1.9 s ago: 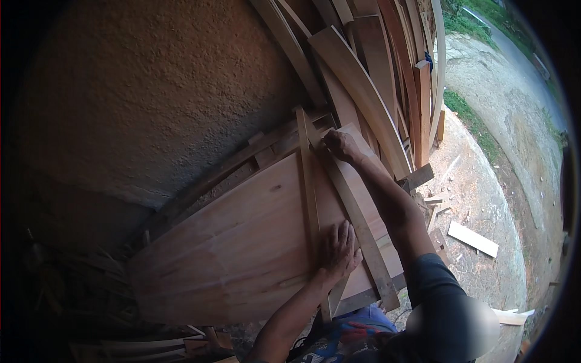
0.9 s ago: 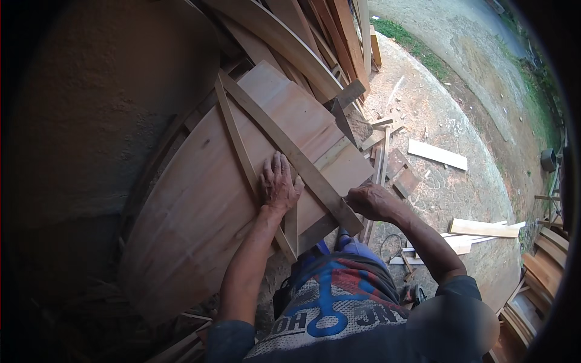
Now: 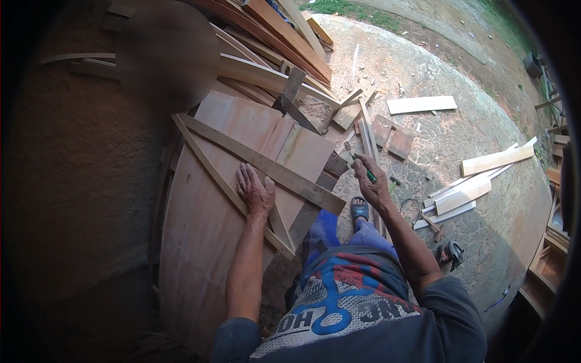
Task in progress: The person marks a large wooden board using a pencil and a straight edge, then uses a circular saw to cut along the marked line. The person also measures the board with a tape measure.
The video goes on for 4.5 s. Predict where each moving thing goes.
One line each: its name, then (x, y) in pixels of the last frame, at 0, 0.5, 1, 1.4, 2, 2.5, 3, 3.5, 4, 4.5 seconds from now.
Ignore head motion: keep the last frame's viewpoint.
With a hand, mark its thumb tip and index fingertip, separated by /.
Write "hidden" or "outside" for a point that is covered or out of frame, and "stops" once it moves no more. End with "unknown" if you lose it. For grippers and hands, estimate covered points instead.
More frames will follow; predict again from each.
large triangular wooden square: (261, 162) (259, 162) (260, 160) (259, 162) hidden hidden hidden (261, 160) (279, 143) (282, 132)
green pencil: (368, 172) (366, 146) (354, 123) (345, 118) (343, 118) (341, 117) (343, 119) (348, 113) (369, 186) (373, 176)
right hand: (357, 163)/(355, 157) (348, 142)/(350, 141) (336, 135)/(339, 132) (335, 132)/(335, 135) (336, 140)/(338, 141) (336, 139)/(336, 140) (337, 139)/(337, 141) (332, 127)/(334, 133) (357, 183)/(356, 191) (360, 173)/(357, 183)

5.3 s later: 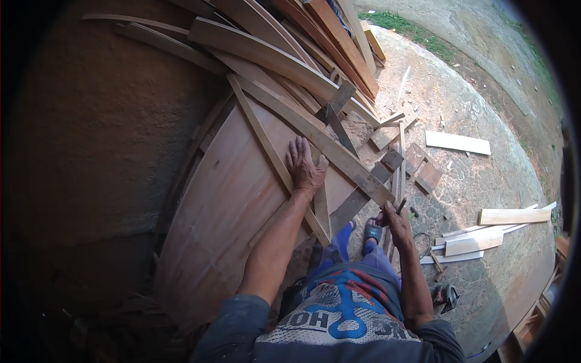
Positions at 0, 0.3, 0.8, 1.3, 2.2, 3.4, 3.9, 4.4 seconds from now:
large triangular wooden square: (316, 138) (306, 135) (300, 121) (300, 112) (307, 127) (314, 139) (314, 139) (308, 130)
green pencil: (400, 207) (393, 208) (253, 78) (277, 87) (312, 102) (390, 187) (391, 187) (396, 153)
left hand: (321, 158)/(301, 139) (321, 160)/(300, 140) (329, 162)/(310, 143) (333, 165)/(315, 147) (328, 164)/(308, 145) (322, 161)/(302, 142) stops
right hand: (387, 202)/(380, 209) (385, 205)/(386, 217) (251, 71)/(246, 65) (220, 57)/(216, 55) (314, 96)/(301, 91) (381, 191)/(385, 198) (381, 192)/(385, 200) (390, 161)/(394, 163)

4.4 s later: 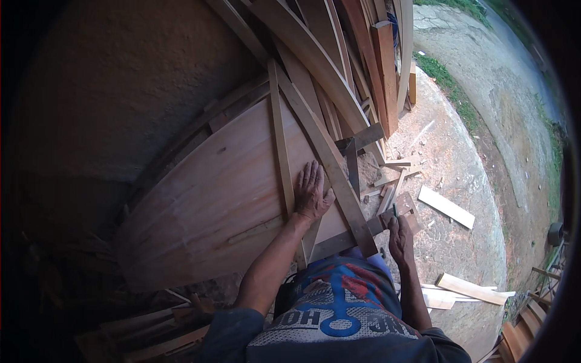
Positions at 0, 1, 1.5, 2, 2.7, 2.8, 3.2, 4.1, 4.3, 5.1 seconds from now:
large triangular wooden square: (327, 156) (324, 147) (326, 153) (327, 155) (263, 185) (248, 195) (206, 214) (164, 239) (160, 231) (160, 231)
green pencil: (396, 212) (297, 87) (360, 198) (371, 222) hidden hidden hidden hidden hidden hidden
large pinkish wooden board: (236, 200) (236, 200) (236, 200) (236, 200) (227, 206) (227, 204) (237, 197) (206, 208) (194, 210) (185, 191)
left hand: (330, 191)/(318, 164) (335, 195)/(323, 170) (333, 195)/(321, 168) (332, 193)/(322, 166) (270, 223)/(257, 204) (252, 230)/(239, 213) (209, 248)/(200, 236) (182, 236)/(174, 223) (233, 237)/(228, 217) (272, 244)/(271, 228)
right hand: (388, 218)/(390, 219) (298, 85)/(300, 86) (363, 206)/(368, 204) (377, 224)/(383, 226) (360, 196)/(364, 194) (363, 196)/(367, 194) (369, 194)/(372, 194) (297, 253)/(299, 244) (326, 265)/(326, 262) (360, 262)/(364, 262)

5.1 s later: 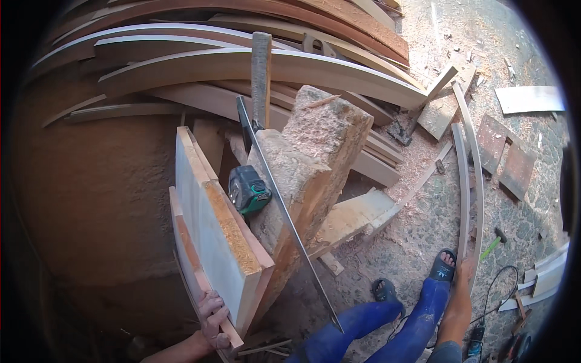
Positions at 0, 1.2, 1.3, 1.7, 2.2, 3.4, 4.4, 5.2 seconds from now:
large pinkish wooden board: (195, 277) (168, 248) (167, 242) (185, 262) (181, 276) (166, 318) (159, 306) (182, 283)
long dark wooden batten: (464, 213) (446, 227) (459, 250) (478, 313) (422, 312) (278, 358) hidden hidden
left hand: (225, 337)/(228, 311) (244, 350)/(245, 331) (255, 348)/(257, 332) (287, 337)/(280, 315) (280, 335)/(278, 319) (264, 358)/(266, 343) (262, 345)/(258, 330) (211, 285)/(197, 269)
right hand: (460, 256)/(467, 252) (432, 295)/(444, 291) (436, 317)/(450, 312) outside outside (268, 359)/(276, 343) (282, 359)/(286, 343) outside

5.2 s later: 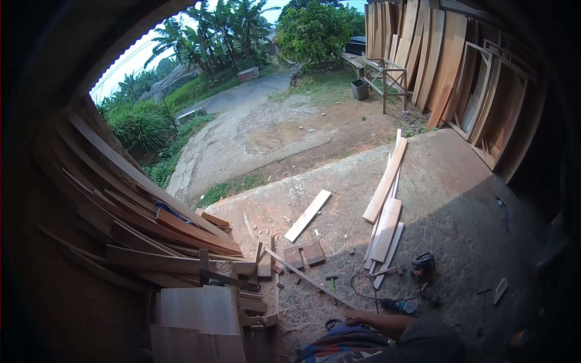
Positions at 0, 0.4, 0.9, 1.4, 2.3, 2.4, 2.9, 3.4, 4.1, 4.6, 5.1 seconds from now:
right hand: (347, 323)/(349, 323) (355, 329)/(355, 324) (357, 347)/(360, 342) (364, 349)/(368, 344) (370, 343)/(374, 340) (369, 343)/(374, 340) (369, 341)/(373, 338) (368, 343)/(370, 338) (372, 343)/(375, 337) (372, 345)/(373, 338) (378, 350)/(379, 340)

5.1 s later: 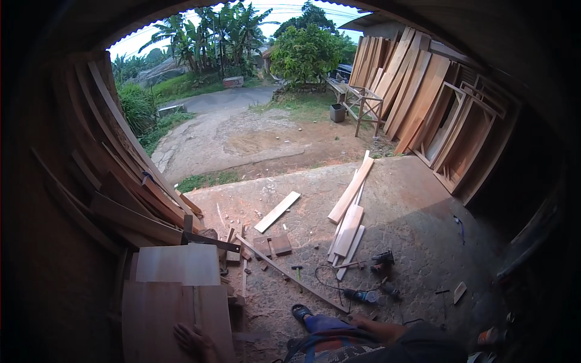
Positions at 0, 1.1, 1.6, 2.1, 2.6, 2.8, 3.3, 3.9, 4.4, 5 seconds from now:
left hand: (195, 328)/(179, 327) (178, 324)/(162, 324) (180, 322)/(165, 322) (180, 322)/(165, 322) (188, 323)/(170, 321) (182, 325)/(165, 322) stops
right hand: (348, 323)/(347, 316) (342, 317)/(342, 317) (339, 325)/(339, 324) (339, 323)/(340, 323) (334, 322)/(332, 315) (384, 256)/(384, 239) (338, 279)/(334, 268) (366, 340)/(358, 340) (356, 342)/(353, 341) (358, 341)/(356, 340)

